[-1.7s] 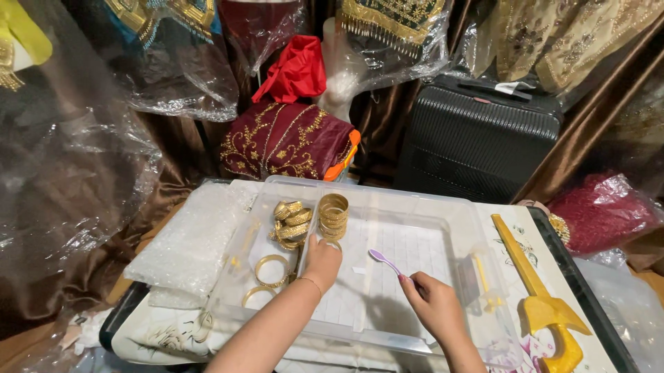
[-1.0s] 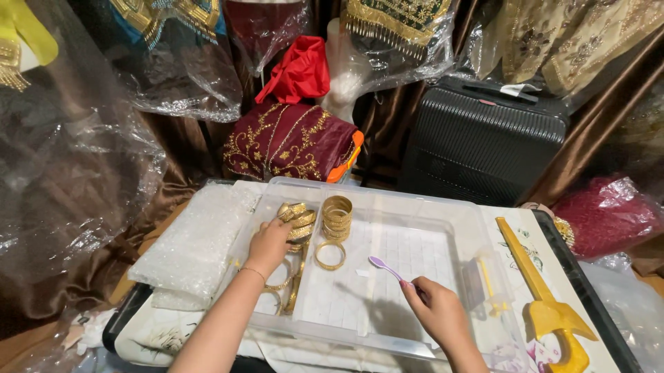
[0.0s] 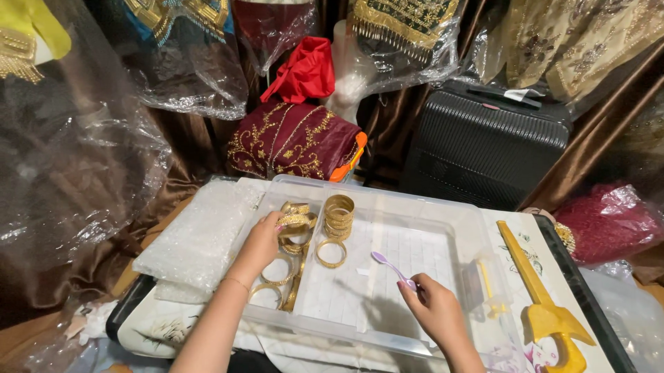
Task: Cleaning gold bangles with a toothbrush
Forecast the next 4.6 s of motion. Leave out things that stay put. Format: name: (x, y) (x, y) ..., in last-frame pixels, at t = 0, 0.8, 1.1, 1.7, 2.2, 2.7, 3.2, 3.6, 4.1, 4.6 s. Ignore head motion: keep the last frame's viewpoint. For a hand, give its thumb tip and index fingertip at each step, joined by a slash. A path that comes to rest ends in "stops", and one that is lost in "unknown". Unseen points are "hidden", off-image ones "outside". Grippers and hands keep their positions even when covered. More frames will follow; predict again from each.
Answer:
purple toothbrush: (400, 275) (393, 276) (394, 275) (385, 290) (388, 283) (393, 285) (393, 284) (389, 286) (395, 282) (398, 282)
wide textured gold bangle: (294, 221) (361, 271) stops
left hand: (273, 234)/(283, 216) (367, 289)/(361, 276) (369, 292)/(363, 280) (364, 299)/(363, 272) (365, 297)/(362, 270) (364, 298)/(365, 274) (362, 298)/(362, 272) (364, 297)/(361, 271) (363, 301)/(366, 279) (357, 285)/(361, 279)
right hand: (402, 285)/(410, 293) (398, 281)/(413, 293) (398, 278)/(418, 295) (390, 296)/(407, 305) (393, 289)/(410, 302) (396, 291)/(410, 302) (397, 290)/(414, 304) (393, 291)/(411, 305) (398, 289)/(413, 306) (399, 286)/(414, 306)

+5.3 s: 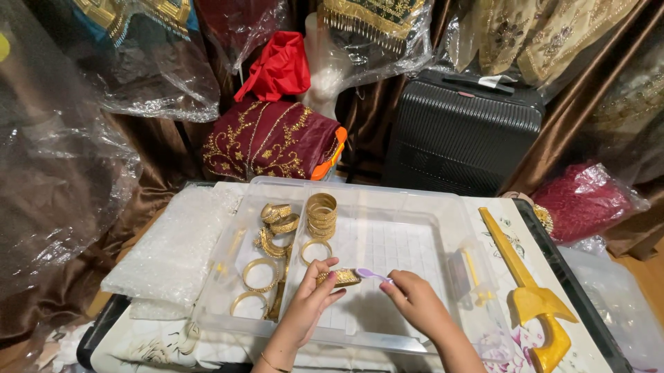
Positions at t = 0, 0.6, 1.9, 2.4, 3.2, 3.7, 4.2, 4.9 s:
wide textured gold bangle: (340, 278) (349, 271) (347, 277) (344, 277) (357, 270) stops
left hand: (332, 278)/(335, 272) (342, 267)/(342, 263) (349, 273)/(345, 277) (349, 277)/(345, 277) (342, 279)/(349, 269) (351, 280)/(356, 281) (355, 284)/(356, 288) (350, 284)/(359, 276)
right hand: (384, 284)/(395, 297) (385, 278)/(393, 289) (375, 285)/(380, 280) (377, 282)/(381, 279) (382, 279)/(384, 287) (386, 281)/(383, 274) (390, 276)/(387, 271) (393, 275)/(391, 267)

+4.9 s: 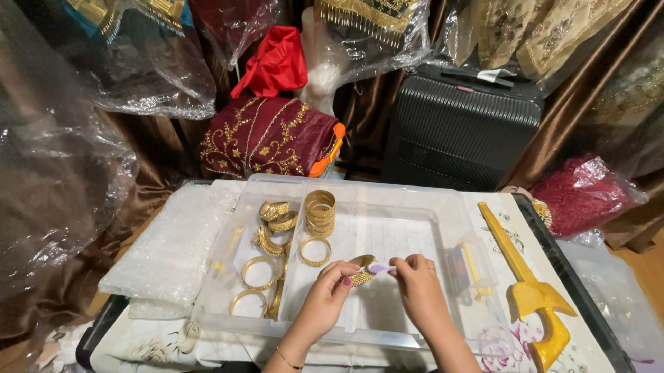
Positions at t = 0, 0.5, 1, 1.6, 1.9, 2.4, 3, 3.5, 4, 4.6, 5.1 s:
purple toothbrush: (390, 268) (388, 271) (390, 271) (391, 269) (388, 270) (381, 272) (381, 273) (375, 277) (384, 268) (387, 266) (381, 273)
left hand: (350, 282)/(359, 274) (346, 279)/(354, 270) (347, 276)/(358, 269) (357, 285)/(355, 288) (354, 281)/(352, 286) (353, 281)/(353, 288) (344, 272)/(346, 275) (353, 281)/(349, 284) (351, 280)/(359, 271) (355, 284)/(355, 285) (352, 281)/(356, 280)
right hand: (394, 273)/(391, 265) (393, 274)/(387, 269) (393, 276)/(387, 269) (395, 275)/(391, 269) (392, 276)/(388, 271) (387, 277)/(383, 272) (387, 276)/(383, 270) (382, 280)/(376, 272) (386, 275)/(382, 269) (394, 271)/(390, 261) (388, 277)/(380, 265)

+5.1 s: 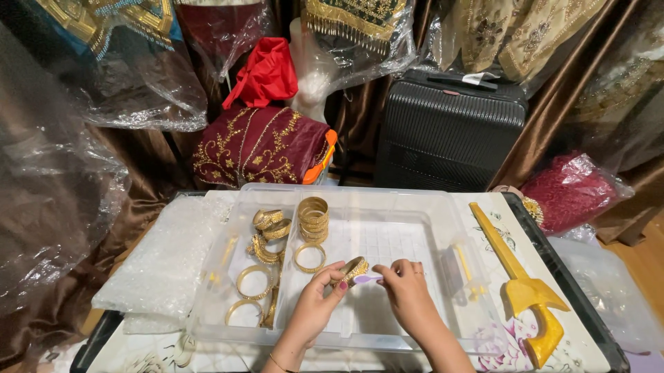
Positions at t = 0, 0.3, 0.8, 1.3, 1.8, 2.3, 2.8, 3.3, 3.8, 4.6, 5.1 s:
purple toothbrush: (376, 278) (379, 274) (375, 279) (378, 273) (386, 269) (375, 280) (381, 274) (375, 277) (385, 269) (385, 267) (375, 276)
right hand: (382, 281)/(374, 269) (386, 276)/(379, 268) (381, 281)/(373, 270) (386, 277)/(378, 270) (391, 276)/(387, 269) (381, 283)/(373, 275) (388, 279)/(383, 272) (380, 280)/(374, 273) (390, 275)/(389, 271) (389, 273)/(384, 266) (382, 282)/(375, 269)

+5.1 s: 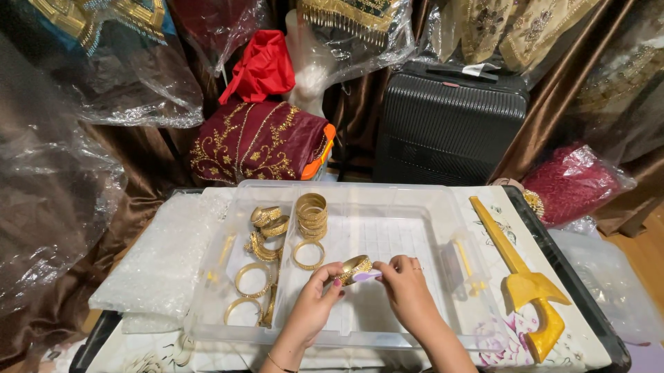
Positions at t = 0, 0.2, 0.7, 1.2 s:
purple toothbrush: (375, 274) (373, 276) (376, 278) (386, 266)
left hand: (340, 285)/(346, 274) (346, 285)/(349, 281) (347, 286)/(348, 286) (349, 292)/(347, 294)
right hand: (381, 279)/(374, 266) (381, 278)/(372, 264) (384, 279)/(375, 269) (392, 271)/(387, 262)

